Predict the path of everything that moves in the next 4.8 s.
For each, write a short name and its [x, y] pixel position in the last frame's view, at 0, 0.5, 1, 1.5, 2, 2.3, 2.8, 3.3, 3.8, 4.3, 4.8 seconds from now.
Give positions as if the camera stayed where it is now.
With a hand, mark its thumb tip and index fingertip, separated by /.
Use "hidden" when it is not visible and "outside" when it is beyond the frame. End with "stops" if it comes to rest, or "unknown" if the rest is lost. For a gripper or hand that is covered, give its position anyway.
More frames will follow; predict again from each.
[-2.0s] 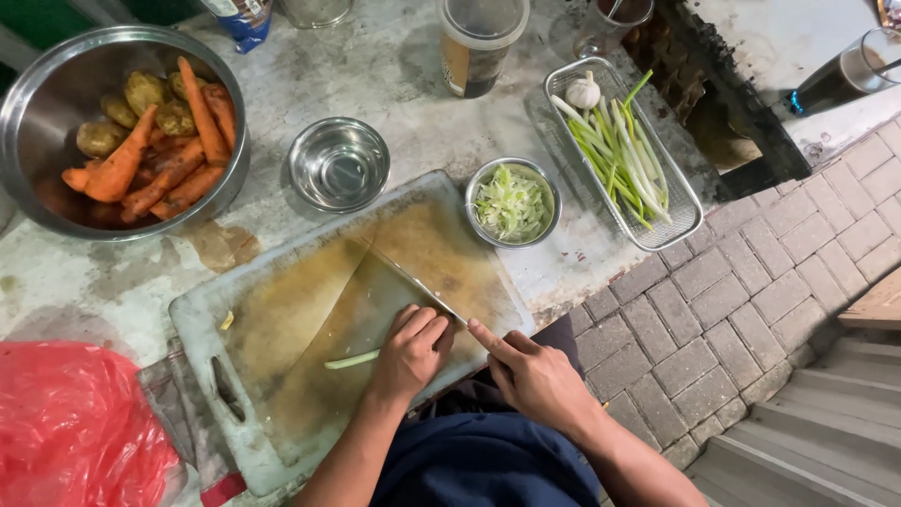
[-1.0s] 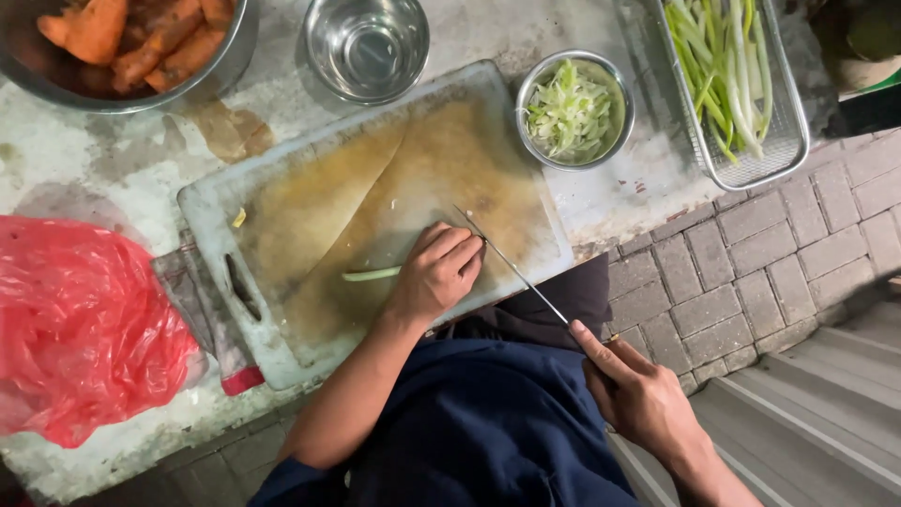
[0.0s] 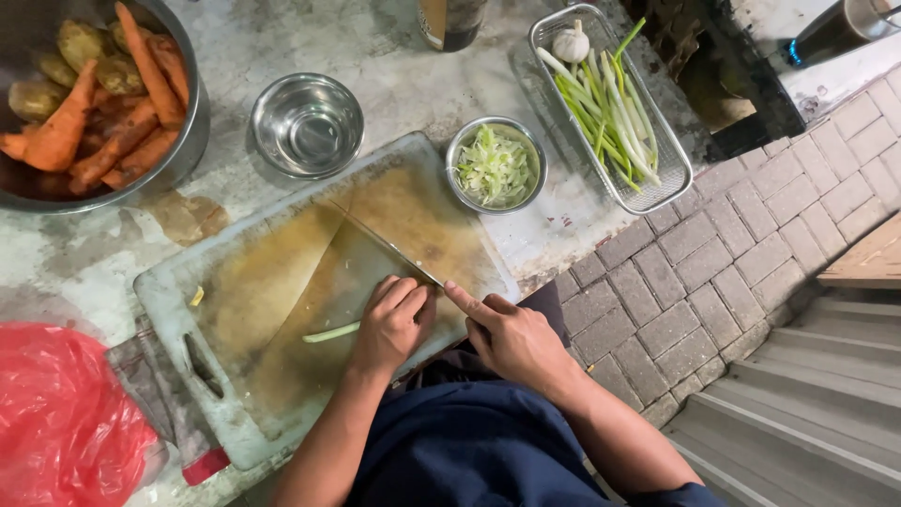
black-handled kitchen knife: [398, 253] [429, 277] [454, 295] [426, 275] [385, 245] [414, 266] [435, 282] [386, 248] [401, 258] [428, 279] [416, 273]
left hand: [433, 289]/[424, 307] [431, 283]/[424, 296] [415, 283]/[421, 295] [424, 286]/[428, 293] stops
right hand: [472, 325]/[446, 283] [499, 347]/[476, 302] [531, 372]/[508, 322] [495, 341]/[474, 305] [460, 308]/[433, 271] [484, 331]/[457, 289] [512, 356]/[487, 310] [462, 317]/[436, 279] [469, 319]/[444, 279] [505, 351]/[479, 302] [482, 341]/[461, 297]

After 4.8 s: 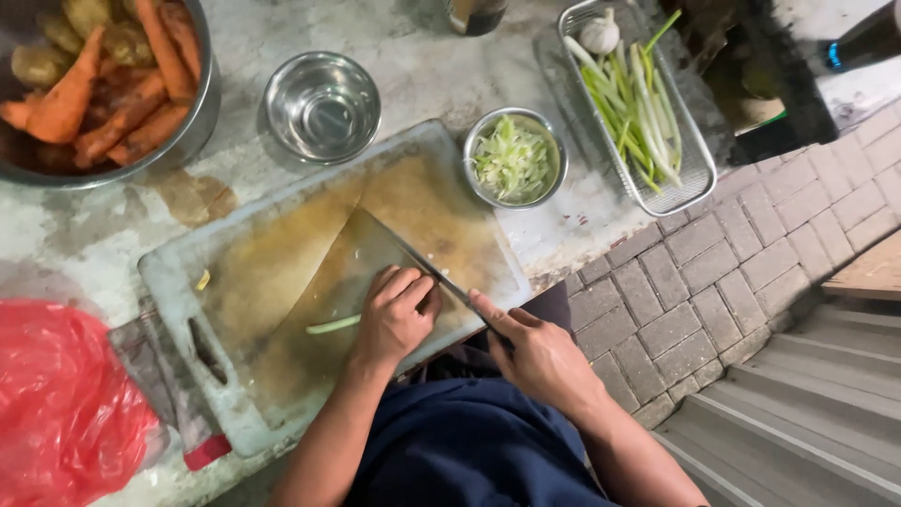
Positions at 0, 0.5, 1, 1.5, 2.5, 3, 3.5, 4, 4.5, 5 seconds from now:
black-handled kitchen knife: [428, 268] [397, 243] [429, 266] [447, 284] [394, 240] [431, 272] [442, 280] [394, 245] [416, 259] [443, 282]
left hand: [436, 279]/[431, 292] [435, 284]/[435, 288] [428, 277]/[424, 290] [426, 277]/[422, 289] [429, 291]/[419, 305] [427, 285]/[421, 300] [420, 278]/[421, 294] [433, 289]/[432, 292] [433, 287]/[431, 292] [425, 280]/[424, 294]
right hand: [492, 340]/[473, 295] [466, 314]/[443, 275] [498, 341]/[477, 295] [523, 365]/[498, 306] [463, 311]/[442, 270] [498, 349]/[476, 299] [511, 358]/[488, 304] [466, 316]/[438, 271] [484, 332]/[455, 280] [517, 362]/[494, 308]

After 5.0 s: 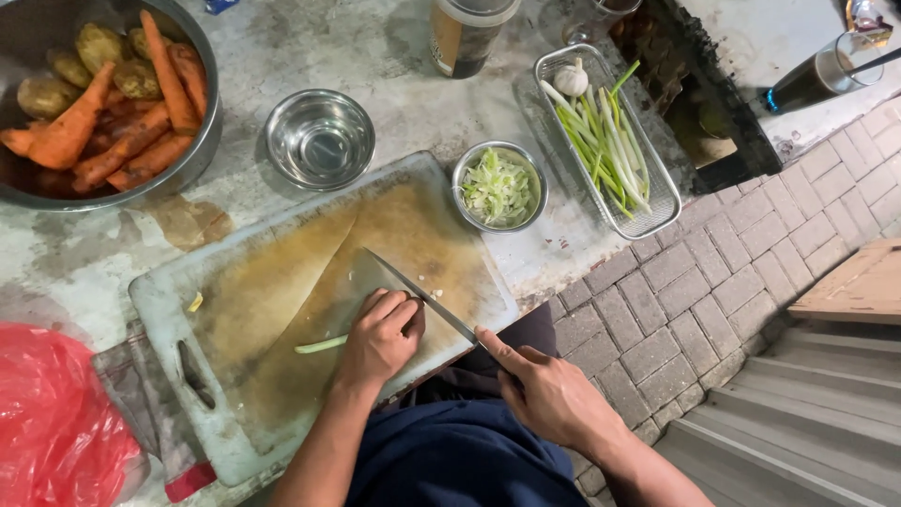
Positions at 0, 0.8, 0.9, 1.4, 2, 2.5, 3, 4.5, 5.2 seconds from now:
black-handled kitchen knife: [432, 303] [380, 260] [378, 260] [411, 283] [427, 298] [402, 280] [381, 265] [378, 267] [424, 302]
right hand: [504, 380]/[481, 327] [450, 334]/[428, 287] [452, 332]/[428, 286] [476, 349]/[453, 298] [500, 375]/[475, 319] [470, 355]/[451, 311] [451, 332]/[428, 288] [447, 332]/[423, 288] [499, 374]/[473, 322]

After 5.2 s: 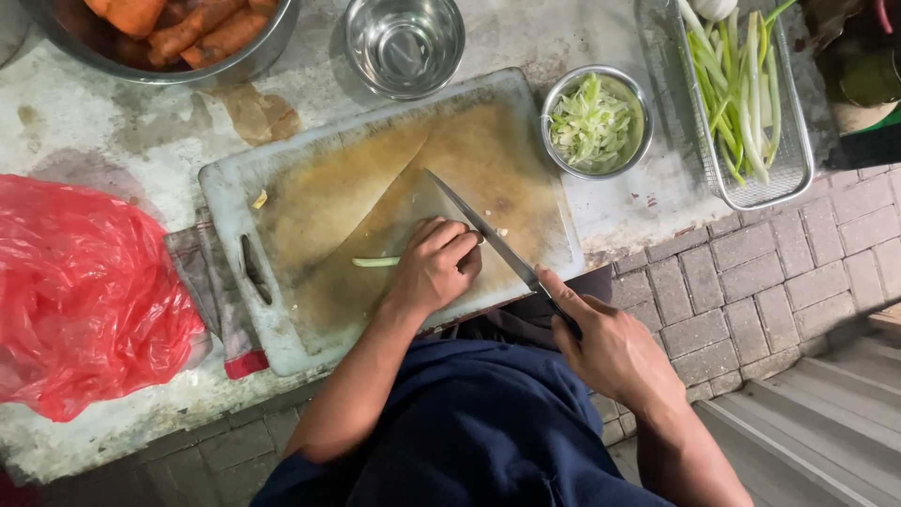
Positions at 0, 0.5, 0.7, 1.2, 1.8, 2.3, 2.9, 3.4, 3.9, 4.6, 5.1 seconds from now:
black-handled kitchen knife: [493, 239] [491, 240] [478, 227] [452, 195] [481, 227] [487, 235] [444, 189] [462, 209] [493, 242] [450, 196] [451, 191]
right hand: [560, 329]/[542, 270] [555, 329]/[539, 271] [535, 317]/[522, 265] [513, 277]/[497, 228] [543, 316]/[525, 261] [548, 325]/[533, 268] [508, 275]/[488, 225] [530, 295]/[510, 240] [561, 331]/[542, 271] [509, 280]/[492, 228] [512, 282]/[495, 222]

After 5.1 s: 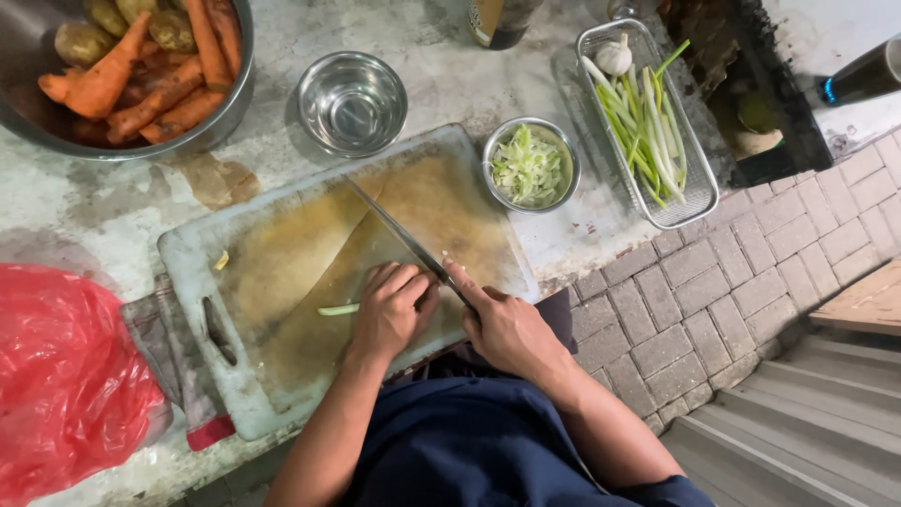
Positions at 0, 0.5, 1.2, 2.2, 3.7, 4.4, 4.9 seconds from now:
black-handled kitchen knife: [405, 237] [408, 238] [414, 239] [432, 266] [433, 269] [398, 237] [413, 252]
left hand: [441, 284]/[434, 284] [441, 281]/[433, 281] [432, 282]/[424, 295] [434, 279]/[430, 289] [424, 278]/[422, 294] [432, 288]/[420, 300] [429, 282]/[425, 291]
right hand: [471, 315]/[449, 261] [470, 315]/[453, 263] [482, 312]/[461, 263] [495, 345]/[472, 290] [499, 350]/[475, 294] [464, 309]/[441, 261] [479, 324]/[455, 274]

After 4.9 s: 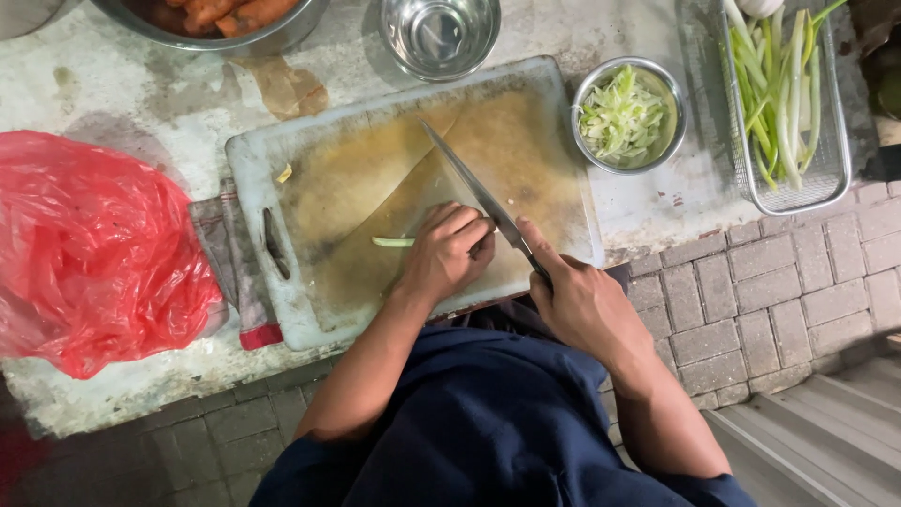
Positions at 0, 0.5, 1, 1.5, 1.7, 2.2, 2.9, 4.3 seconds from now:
black-handled kitchen knife: [481, 196] [508, 230] [480, 200] [463, 177] [482, 198] [505, 230] [492, 216] [508, 233]
right hand: [539, 284]/[521, 227] [569, 324]/[551, 262] [540, 290]/[520, 232] [522, 264]/[503, 208] [537, 284]/[521, 225] [565, 321]/[548, 262] [547, 303]/[534, 249] [575, 326]/[555, 266]

